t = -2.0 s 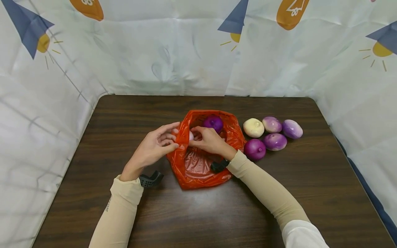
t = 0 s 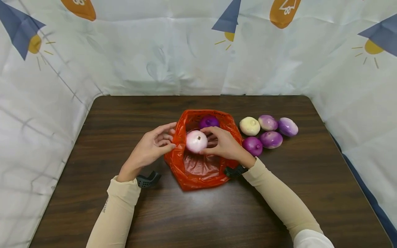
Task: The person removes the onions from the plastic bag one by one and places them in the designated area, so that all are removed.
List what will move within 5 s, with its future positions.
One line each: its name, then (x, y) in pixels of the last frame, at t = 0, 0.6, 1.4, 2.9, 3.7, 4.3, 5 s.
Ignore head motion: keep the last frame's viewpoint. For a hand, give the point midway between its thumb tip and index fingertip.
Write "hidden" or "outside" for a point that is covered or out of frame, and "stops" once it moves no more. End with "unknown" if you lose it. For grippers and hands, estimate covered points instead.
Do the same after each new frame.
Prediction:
pale pink-white onion: (197, 141) (209, 139) (228, 136) (275, 133) (302, 138) (299, 142) (298, 143)
right hand: (193, 143) (207, 141) (227, 138) (276, 137) (304, 143) (301, 146) (301, 146)

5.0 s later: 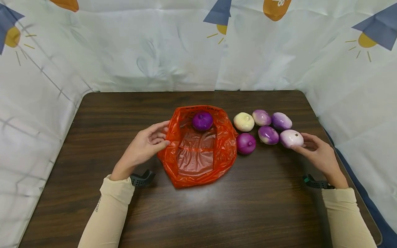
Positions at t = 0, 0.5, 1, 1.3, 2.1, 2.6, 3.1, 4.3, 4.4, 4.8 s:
right hand: (294, 142) (298, 140) (303, 138) (304, 136) (285, 125) (258, 117) (229, 113) (197, 119) (196, 119) (194, 121)

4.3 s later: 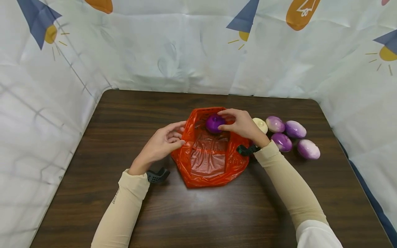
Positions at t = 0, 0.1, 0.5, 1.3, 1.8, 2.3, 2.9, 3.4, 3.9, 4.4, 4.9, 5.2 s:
deep purple onion: (216, 125) (216, 125) (213, 127) (211, 132) (209, 133) (214, 134) (225, 132) (240, 132) (247, 132) (260, 134) (272, 139) (278, 143)
right hand: (212, 121) (211, 121) (209, 123) (205, 129) (202, 131) (209, 132) (222, 130) (236, 130) (244, 131) (259, 132) (272, 137) (278, 141)

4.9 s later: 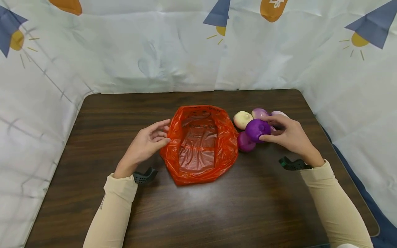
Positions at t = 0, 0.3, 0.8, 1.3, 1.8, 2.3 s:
deep purple onion: (258, 131) (264, 134) (270, 142) (270, 149) (267, 152) hidden
right hand: (257, 129) (263, 133) (268, 140) (268, 147) (265, 151) unknown

